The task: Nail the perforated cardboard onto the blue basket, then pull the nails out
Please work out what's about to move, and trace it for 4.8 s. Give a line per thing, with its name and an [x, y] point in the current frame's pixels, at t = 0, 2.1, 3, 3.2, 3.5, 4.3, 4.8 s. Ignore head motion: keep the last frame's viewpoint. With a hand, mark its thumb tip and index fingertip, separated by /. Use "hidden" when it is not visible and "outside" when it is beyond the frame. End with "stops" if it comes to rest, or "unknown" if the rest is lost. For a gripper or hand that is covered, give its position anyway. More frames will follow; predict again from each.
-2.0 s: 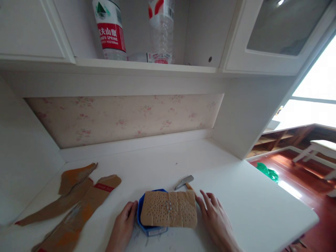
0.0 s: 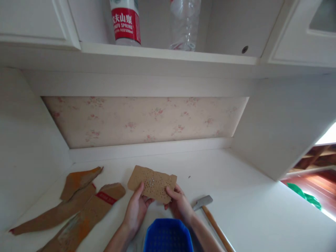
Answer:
perforated cardboard piece: [153, 185] [160, 194] [162, 196] [161, 196] [159, 193] [159, 191] [152, 186]
left hand: [146, 184]/[147, 178] [152, 189]/[153, 182] [158, 193]/[155, 181] [157, 192]/[155, 183] [153, 190]/[152, 181] [153, 189]/[148, 178] [148, 185]/[145, 176]
right hand: [167, 187]/[164, 184] [159, 202]/[161, 190] [162, 197]/[159, 191] [162, 197]/[158, 188] [165, 198]/[157, 194] [163, 196]/[162, 185] [171, 183]/[163, 186]

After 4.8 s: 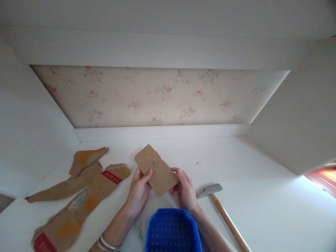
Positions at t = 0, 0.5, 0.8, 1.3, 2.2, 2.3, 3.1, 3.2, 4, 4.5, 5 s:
perforated cardboard piece: [156, 170] [153, 170] [152, 169] [153, 169] [154, 171] [154, 171] [155, 169] [158, 170] [167, 173] stops
left hand: [152, 170]/[149, 160] [150, 167]/[155, 164] [147, 165]/[154, 162] [149, 167]/[153, 164] [148, 167]/[157, 165] [149, 167]/[157, 166] [155, 169]/[160, 168] [159, 172]/[165, 171] [167, 184]/[172, 183] [168, 182]/[172, 188] [168, 181]/[171, 190]
right hand: [179, 169]/[169, 172] [171, 174]/[166, 174] [169, 175]/[164, 179] [171, 174]/[165, 179] [169, 178]/[164, 175] [168, 177]/[163, 176] [173, 175]/[176, 179] [171, 176]/[172, 176] [171, 177]/[170, 182] [172, 177]/[171, 182] [173, 176]/[172, 186]

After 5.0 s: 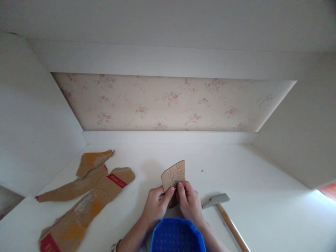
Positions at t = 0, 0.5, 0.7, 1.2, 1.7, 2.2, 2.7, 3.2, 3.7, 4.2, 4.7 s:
perforated cardboard piece: [174, 181] [176, 182] [175, 183] [170, 179] [156, 170] [152, 172] [155, 173] [157, 177] [171, 183] [170, 184] [166, 183]
small bunch of nails: hidden hidden hidden [179, 183] [178, 174] [178, 179] stops
left hand: [174, 188]/[176, 197] [176, 190]/[180, 188] [177, 194]/[178, 196] [166, 184]/[168, 187] [156, 174]/[156, 183] [149, 171]/[150, 179] [150, 171]/[154, 174] [149, 174]/[152, 182] [167, 186]/[169, 194] [167, 186]/[169, 193] [163, 182]/[164, 190]
right hand: [178, 183]/[177, 193] [178, 184]/[176, 187] [179, 185]/[177, 189] [180, 186]/[177, 188] [182, 181]/[180, 183] [179, 184]/[177, 191] [180, 183]/[177, 190] [181, 185]/[179, 189] [169, 190]/[170, 192] [172, 188]/[170, 190] [173, 190]/[170, 191]

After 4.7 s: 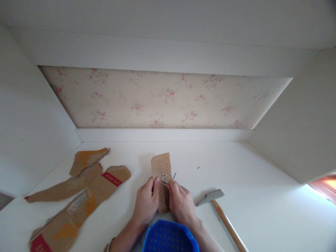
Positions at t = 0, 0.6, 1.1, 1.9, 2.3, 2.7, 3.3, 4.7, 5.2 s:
perforated cardboard piece: [162, 181] [147, 172] [154, 175] [155, 181] [162, 187] [166, 191] [167, 192] [166, 187] [158, 184]
left hand: [159, 180]/[160, 188] [139, 169]/[143, 167] [144, 170]/[148, 168] [149, 170]/[154, 169] [156, 174]/[163, 173] [161, 177]/[165, 174] [162, 178]/[167, 176] [158, 175]/[163, 175] [153, 174]/[156, 174]
right hand: [169, 187]/[166, 188] [177, 180]/[174, 185] [176, 182]/[173, 188] [175, 178]/[172, 181] [170, 189]/[166, 175] [171, 187]/[162, 182] [170, 187]/[162, 187] [171, 188]/[166, 177] [176, 182]/[174, 175]

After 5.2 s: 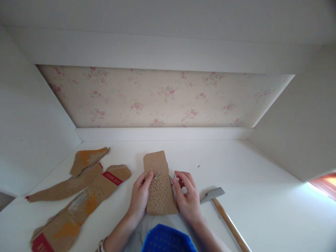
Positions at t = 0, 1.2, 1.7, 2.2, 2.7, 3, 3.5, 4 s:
perforated cardboard piece: [159, 183] [164, 192] [164, 193] [164, 192] [154, 179] [155, 180] [156, 182] [158, 184]
small bunch of nails: hidden [165, 184] [165, 185] [166, 190] [177, 175] [174, 176] [174, 173] [174, 173]
left hand: [153, 173]/[156, 173] [163, 180]/[159, 189] [163, 179]/[161, 187] [164, 180]/[161, 188] [148, 169]/[149, 172] [149, 170]/[151, 174] [150, 170]/[152, 176] [153, 172]/[155, 176]
right hand: [176, 181]/[174, 174] [170, 191]/[164, 188] [170, 191]/[163, 189] [171, 193]/[163, 191] [182, 175]/[178, 175] [175, 178]/[170, 178] [171, 185]/[165, 186] [172, 183]/[166, 184]

